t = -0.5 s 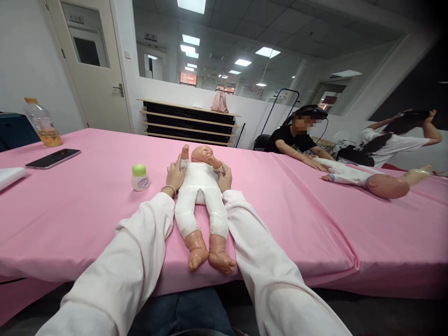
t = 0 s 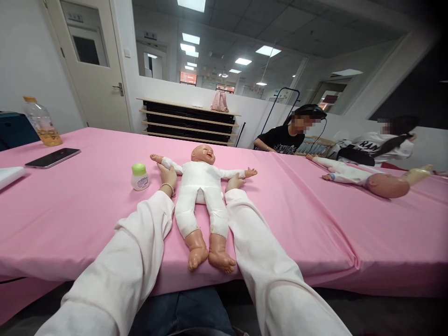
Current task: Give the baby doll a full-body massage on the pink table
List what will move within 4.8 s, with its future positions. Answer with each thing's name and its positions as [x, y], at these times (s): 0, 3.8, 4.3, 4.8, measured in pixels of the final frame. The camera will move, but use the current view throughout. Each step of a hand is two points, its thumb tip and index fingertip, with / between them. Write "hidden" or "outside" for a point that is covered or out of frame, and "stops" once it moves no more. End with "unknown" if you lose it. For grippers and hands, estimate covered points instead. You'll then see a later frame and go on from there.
left hand: [171, 166]/[157, 161] [184, 162]/[182, 158] unknown

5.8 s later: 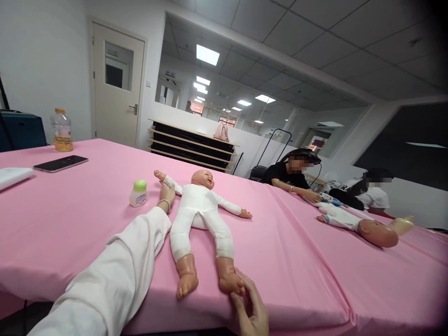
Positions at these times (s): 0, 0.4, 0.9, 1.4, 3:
left hand: [174, 183]/[164, 180] [188, 180]/[186, 167] [191, 184]/[193, 173] [174, 181]/[157, 181] [181, 177]/[174, 167]
right hand: [235, 288]/[236, 273] [222, 241]/[217, 226] [215, 245]/[208, 231] [232, 292]/[236, 278] [230, 252]/[224, 237]

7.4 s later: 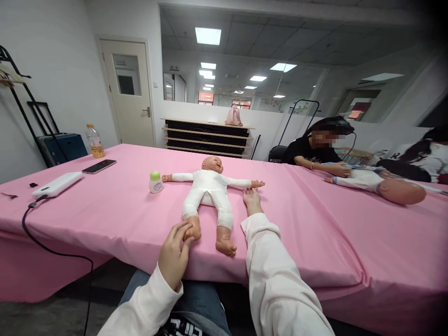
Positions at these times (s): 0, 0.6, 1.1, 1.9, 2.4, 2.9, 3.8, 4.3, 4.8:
left hand: [189, 235]/[192, 225] [221, 196]/[228, 196] [178, 180]/[178, 173] [171, 181]/[171, 176] [215, 195]/[222, 191] [172, 181]/[171, 178] [217, 199]/[224, 196] [176, 179]/[179, 174] [167, 180]/[171, 175]
right hand: [256, 186]/[251, 179] [219, 170]/[218, 167] [249, 182]/[254, 181] [245, 177]/[252, 172] [217, 179]/[215, 172] [250, 182]/[253, 179] [223, 180]/[222, 172] [242, 179]/[246, 176] [246, 181]/[256, 178]

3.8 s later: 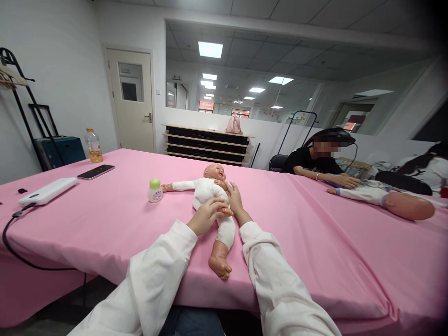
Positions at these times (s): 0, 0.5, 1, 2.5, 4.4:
left hand: [221, 211]/[229, 209] [178, 189]/[180, 183] [168, 190]/[172, 184] [163, 197]/[165, 194] [199, 218]/[202, 198]
right hand: [226, 189]/[224, 181] [246, 189]/[250, 186] [250, 191]/[259, 189] unknown

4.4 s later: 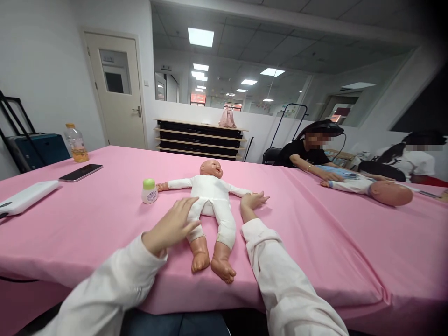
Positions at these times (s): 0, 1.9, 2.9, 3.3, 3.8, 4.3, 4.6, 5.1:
left hand: [199, 219]/[201, 198] [191, 206]/[191, 203] stops
right hand: [243, 187]/[246, 182] [223, 194]/[221, 188] stops

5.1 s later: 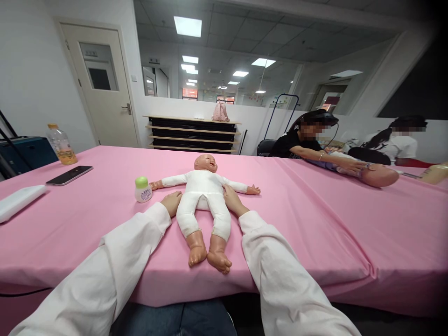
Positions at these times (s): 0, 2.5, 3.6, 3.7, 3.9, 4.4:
left hand: [188, 202]/[188, 198] [181, 181]/[184, 176] [247, 185]/[245, 182] stops
right hand: [217, 188]/[216, 180] [250, 186]/[256, 187] [239, 181]/[236, 180] [238, 182]/[234, 181] [241, 179]/[236, 180] [231, 183]/[232, 174]

